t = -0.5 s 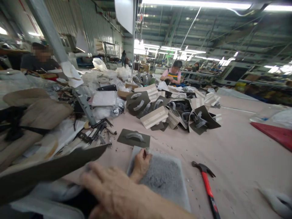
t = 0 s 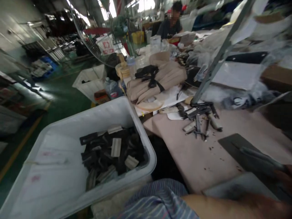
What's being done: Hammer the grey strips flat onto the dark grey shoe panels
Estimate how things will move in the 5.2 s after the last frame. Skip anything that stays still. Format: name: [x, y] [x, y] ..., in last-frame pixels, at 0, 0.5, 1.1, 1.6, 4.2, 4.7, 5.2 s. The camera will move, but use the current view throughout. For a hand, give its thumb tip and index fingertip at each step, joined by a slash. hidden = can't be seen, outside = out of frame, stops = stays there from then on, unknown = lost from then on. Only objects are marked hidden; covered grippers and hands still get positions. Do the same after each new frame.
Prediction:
small metal punch: [281, 196] [257, 180] outside outside outside outside outside
dark grey panel with strip: [255, 163] outside outside outside hidden outside outside

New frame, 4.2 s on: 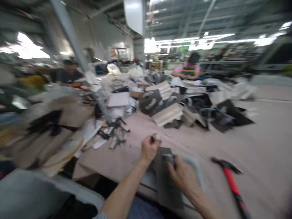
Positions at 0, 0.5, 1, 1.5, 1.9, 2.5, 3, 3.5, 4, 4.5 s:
red-handled claw hammer: [233, 184] [233, 184] [239, 185] [230, 165] [207, 144] [214, 176] [229, 185] stops
small metal punch: [155, 137] [161, 146] [163, 148] [167, 152] [165, 152] [164, 152] [150, 142] [156, 145] [161, 147] [149, 141]
dark grey panel with strip: hidden [170, 178] [171, 178] [170, 180] [170, 181] [169, 181] [167, 167] hidden hidden hidden
dark grey panel with strip: [167, 114] [167, 114] [167, 114] [167, 114] [167, 114] [167, 114] [167, 114] [167, 114] [169, 117] [168, 167]
left hand: [165, 141]/[161, 142] [166, 149]/[165, 147] [167, 152]/[166, 150] [167, 155]/[169, 155] [166, 155]/[168, 155] [165, 156]/[168, 154] [157, 144]/[156, 145] [157, 146]/[159, 146] [161, 149]/[162, 144] [153, 142]/[152, 142]

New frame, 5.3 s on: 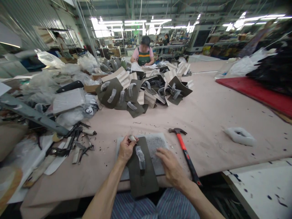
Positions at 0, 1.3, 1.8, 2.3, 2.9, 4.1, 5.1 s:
red-handled claw hammer: [183, 148] [178, 113] [174, 138] [188, 145] [188, 145] [154, 137] [181, 140]
small metal punch: [131, 139] [136, 140] [136, 141] [124, 135] [131, 134] [137, 139] [137, 139]
right hand: [165, 163]/[157, 155] [169, 133]/[171, 139] [179, 146]/[180, 151] [139, 161]/[137, 161] [134, 155]/[138, 146] [159, 143]/[163, 148] [180, 145]/[181, 146]

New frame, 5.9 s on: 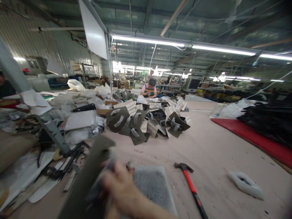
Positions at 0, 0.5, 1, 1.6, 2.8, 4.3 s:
small metal punch: hidden hidden [129, 163] [135, 165] [143, 169] [142, 170]
dark grey panel with strip: [137, 136] [137, 136] [139, 144] [142, 204] stops

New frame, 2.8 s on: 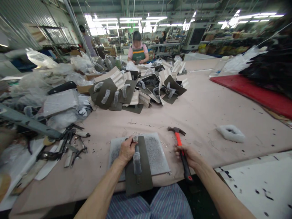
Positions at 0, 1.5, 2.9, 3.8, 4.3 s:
red-handled claw hammer: [180, 144] [174, 145] [173, 141] [143, 140] [148, 141]
small metal punch: [135, 139] [133, 140] [126, 138] [131, 141] [131, 140]
left hand: [135, 142]/[137, 139] [135, 143]/[136, 140] [130, 140]/[130, 138] [131, 143]/[133, 142] [131, 143]/[134, 140]
right hand: [177, 147]/[178, 147] [154, 154]/[146, 143] [172, 146]/[174, 143] [149, 143]/[153, 147] [153, 150]/[156, 154]

